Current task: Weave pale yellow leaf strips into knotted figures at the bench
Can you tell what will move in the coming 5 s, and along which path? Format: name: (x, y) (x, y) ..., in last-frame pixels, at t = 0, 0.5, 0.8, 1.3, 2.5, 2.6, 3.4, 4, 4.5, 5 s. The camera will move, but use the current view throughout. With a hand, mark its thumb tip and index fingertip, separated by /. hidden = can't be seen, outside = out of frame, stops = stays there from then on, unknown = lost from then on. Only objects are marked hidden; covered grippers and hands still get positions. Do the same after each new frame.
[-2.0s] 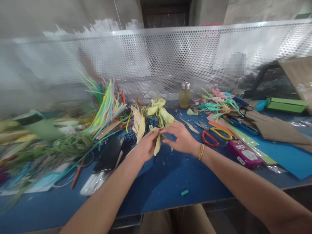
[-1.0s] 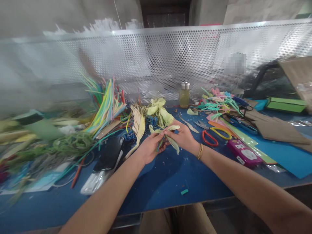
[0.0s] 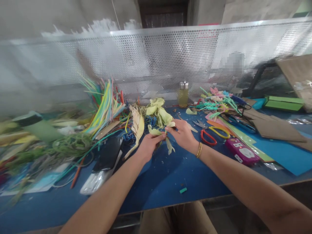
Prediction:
knotted pale yellow leaf strips: (165, 132) (159, 128) (160, 130) (163, 132) (163, 135) (162, 137) (162, 130) (162, 131) stops
left hand: (168, 135)/(167, 136) (165, 132)/(161, 129) (164, 133)/(161, 128) (166, 137)/(164, 133) (165, 137)/(164, 133) (166, 139)/(165, 134) (163, 133)/(162, 132) (163, 134)/(163, 134) (163, 134)/(164, 134) (165, 138)/(166, 139)
right hand: (166, 128)/(171, 133) (168, 130)/(166, 126) (165, 132)/(166, 133) (167, 129)/(167, 131) (167, 132)/(168, 135) (167, 132)/(168, 135) (167, 133)/(166, 136) (168, 134)/(168, 138) (167, 133)/(168, 137) (167, 136)/(168, 139)

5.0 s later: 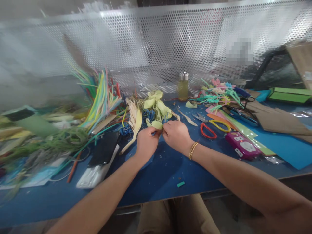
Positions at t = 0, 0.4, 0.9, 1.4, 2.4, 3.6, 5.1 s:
knotted pale yellow leaf strips: (159, 127) (165, 124) (162, 124) (161, 123) (156, 125) (159, 124) (155, 121)
left hand: (163, 132)/(163, 133) (160, 128)/(164, 123) (162, 127)/(160, 127) (157, 122)/(158, 123) (160, 125)/(155, 131) (161, 127)/(159, 125) (154, 122)/(151, 119)
right hand: (165, 130)/(165, 133) (169, 125)/(169, 129) (167, 121)/(167, 128) (159, 128)/(159, 130) (158, 131)/(162, 136) (158, 128)/(158, 128) (161, 129)/(154, 127)

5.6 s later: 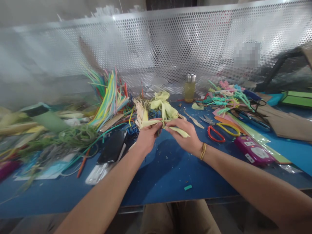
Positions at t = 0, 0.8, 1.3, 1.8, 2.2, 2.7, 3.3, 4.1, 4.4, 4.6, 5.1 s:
left hand: (164, 124)/(162, 121) (166, 123)/(167, 124) (169, 126)/(168, 125) (169, 127)/(166, 125) (169, 126)/(166, 124) (163, 123)/(159, 123) (165, 124)/(161, 122) (171, 129)/(167, 124) (167, 127)/(165, 123) (165, 125)/(161, 123) (165, 124)/(160, 126)
right hand: (168, 131)/(166, 128) (170, 125)/(172, 127) (170, 123)/(169, 123) (169, 123)/(170, 127) (169, 124)/(171, 126) (180, 117)/(176, 117) (169, 132)/(164, 129) (173, 124)/(176, 129) (172, 127)/(171, 118) (171, 128)/(168, 119) (168, 133)/(165, 136)

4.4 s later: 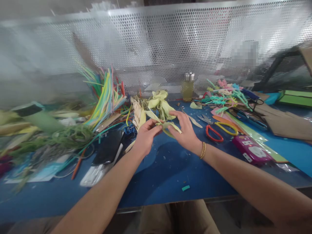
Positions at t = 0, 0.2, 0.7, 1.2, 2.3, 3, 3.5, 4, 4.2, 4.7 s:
knotted pale yellow leaf strips: (163, 124) (162, 124) (161, 125) (163, 125) (162, 128) (160, 130) (159, 126) (157, 127) (157, 128) (160, 132)
left hand: (164, 126)/(162, 123) (162, 125)/(159, 122) (163, 124)/(158, 125) (165, 126)/(167, 123) (165, 130)/(163, 122) (165, 133)/(161, 126) (161, 127)/(159, 123) (160, 128)/(156, 127) (162, 131)/(158, 129) (166, 132)/(163, 128)
right hand: (169, 127)/(169, 118) (169, 128)/(165, 118) (165, 133)/(162, 136) (168, 125)/(169, 127) (166, 128)/(171, 129) (172, 128)/(164, 124) (166, 129)/(165, 129) (168, 129)/(165, 131) (164, 133)/(164, 135) (163, 132)/(163, 131)

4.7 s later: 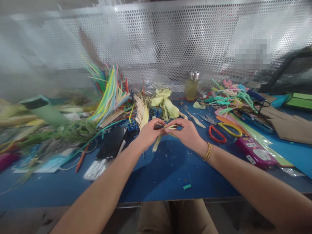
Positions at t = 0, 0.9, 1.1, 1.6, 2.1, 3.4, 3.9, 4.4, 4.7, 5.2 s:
left hand: (169, 131)/(167, 127) (168, 127)/(165, 129) (169, 126)/(165, 128) (170, 127)/(169, 127) (169, 128)/(168, 128) (169, 130)/(167, 132) (169, 130)/(166, 131) (171, 131)/(166, 132) (171, 131)/(168, 129) (164, 124)/(160, 125)
right hand: (166, 130)/(167, 129) (167, 128)/(167, 130) (169, 128)/(170, 131) (170, 129)/(170, 128) (170, 130)/(172, 131) (170, 130)/(169, 129) (170, 128)/(170, 128) (170, 132)/(169, 130) (172, 131)/(171, 129) (171, 127)/(168, 125)

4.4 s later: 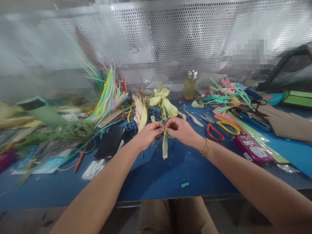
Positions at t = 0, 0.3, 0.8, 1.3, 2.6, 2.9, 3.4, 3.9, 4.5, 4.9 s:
knotted pale yellow leaf strips: (165, 132) (166, 130) (164, 127) (161, 126) (163, 128) (165, 123) (159, 120) (163, 123) (162, 127) (162, 126)
left hand: (169, 130)/(164, 131) (169, 130)/(166, 129) (162, 123)/(159, 124) (159, 121)/(157, 121) (169, 128)/(164, 125) (166, 126)/(161, 122) (162, 122)/(157, 117) (166, 126)/(162, 121) (164, 126)/(160, 126) (165, 125)/(161, 123)
right hand: (169, 131)/(167, 129) (171, 130)/(169, 128) (169, 126)/(166, 124) (168, 125)/(167, 127) (166, 123)/(171, 125) (171, 117)/(177, 117) (162, 134)/(164, 140) (173, 116)/(175, 111) (173, 118)/(174, 122) (166, 129)/(165, 126)

